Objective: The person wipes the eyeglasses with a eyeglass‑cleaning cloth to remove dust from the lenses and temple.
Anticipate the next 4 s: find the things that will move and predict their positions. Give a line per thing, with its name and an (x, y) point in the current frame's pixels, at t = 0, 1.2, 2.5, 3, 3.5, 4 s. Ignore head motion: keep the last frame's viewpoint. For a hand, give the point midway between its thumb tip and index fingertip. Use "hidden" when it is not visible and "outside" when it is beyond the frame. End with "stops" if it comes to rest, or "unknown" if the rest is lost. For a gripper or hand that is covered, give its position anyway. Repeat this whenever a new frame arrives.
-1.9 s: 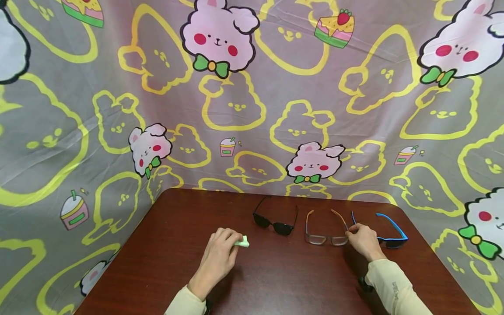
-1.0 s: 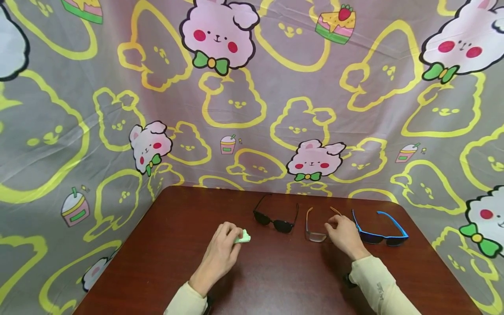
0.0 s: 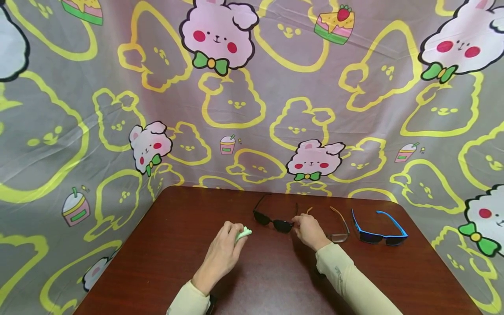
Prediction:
black sunglasses: (272, 221) (267, 209) (287, 226) (285, 229) (291, 231) (290, 238)
left hand: (245, 236) (245, 231) (246, 224) (244, 224) (247, 226) (252, 229)
right hand: (293, 227) (286, 221) (313, 234) (313, 238) (320, 240) (318, 245)

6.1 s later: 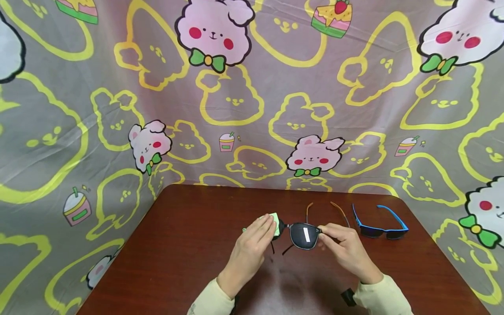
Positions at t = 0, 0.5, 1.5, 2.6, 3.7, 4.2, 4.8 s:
light green cleaning cloth: (273, 225) (278, 230) (270, 225) (285, 232) (296, 237) (304, 238) (309, 244)
left hand: (266, 231) (275, 235) (265, 230) (289, 237) (291, 244) (300, 247) (308, 252)

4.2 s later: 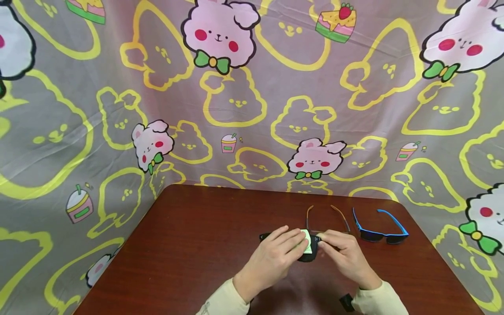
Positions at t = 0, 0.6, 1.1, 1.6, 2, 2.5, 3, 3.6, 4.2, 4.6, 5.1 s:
light green cleaning cloth: (306, 241) (311, 247) (307, 252) (296, 242) (304, 247) (292, 238) (274, 228) (270, 228) (264, 236) stops
left hand: (302, 249) (309, 254) (309, 261) (296, 251) (304, 255) (289, 246) (271, 229) (267, 228) (266, 227) (265, 226) (261, 226)

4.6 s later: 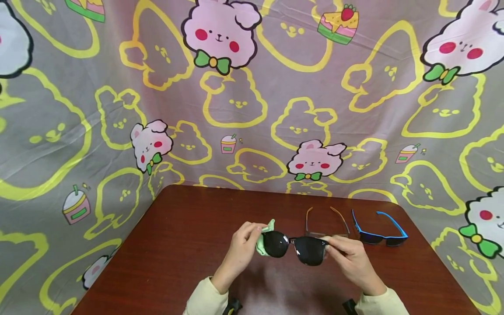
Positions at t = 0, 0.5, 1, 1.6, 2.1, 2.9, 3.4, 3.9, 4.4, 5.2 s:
black sunglasses: (291, 243) (289, 246) (289, 247) (289, 246) (289, 245) (289, 240) (289, 237) (286, 238) (284, 241) (280, 249)
light green cleaning cloth: (264, 237) (261, 237) (263, 237) (264, 236) (264, 236) (264, 233) (265, 230) (262, 227) (260, 228) (255, 225)
left hand: (265, 228) (261, 228) (262, 233) (257, 236) (262, 235) (262, 233) (264, 229) (262, 225) (260, 228) (255, 224)
right hand: (322, 244) (320, 249) (319, 247) (315, 246) (313, 244) (319, 242) (317, 239) (314, 244) (311, 246) (306, 254)

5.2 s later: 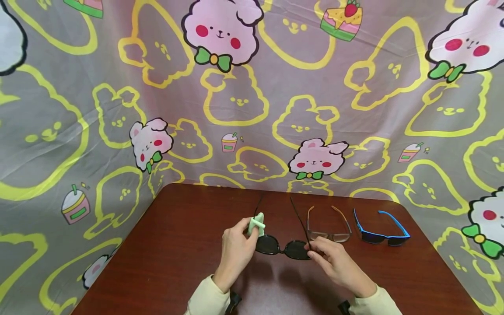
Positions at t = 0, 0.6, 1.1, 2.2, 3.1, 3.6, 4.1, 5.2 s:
black sunglasses: (282, 249) (282, 253) (283, 253) (283, 253) (289, 257) (292, 251) (293, 242) (293, 237)
light green cleaning cloth: (257, 225) (254, 221) (252, 220) (249, 214) (245, 210) (250, 214) (260, 224) (273, 235)
left hand: (257, 224) (253, 221) (252, 219) (246, 212) (240, 212) (248, 215) (258, 228) (276, 240)
right hand: (307, 254) (307, 256) (307, 257) (305, 261) (313, 257) (315, 252) (317, 248) (316, 247)

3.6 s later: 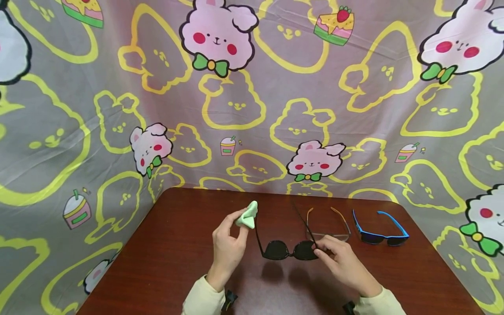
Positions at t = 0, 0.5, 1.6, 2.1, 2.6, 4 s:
black sunglasses: (291, 252) (291, 243) stops
light green cleaning cloth: (248, 215) (259, 225) (272, 237) (274, 239) (276, 242) (281, 243)
left hand: (246, 216) (256, 229) (275, 241) (273, 244) (274, 248) (280, 246)
right hand: (313, 253) (315, 249) stops

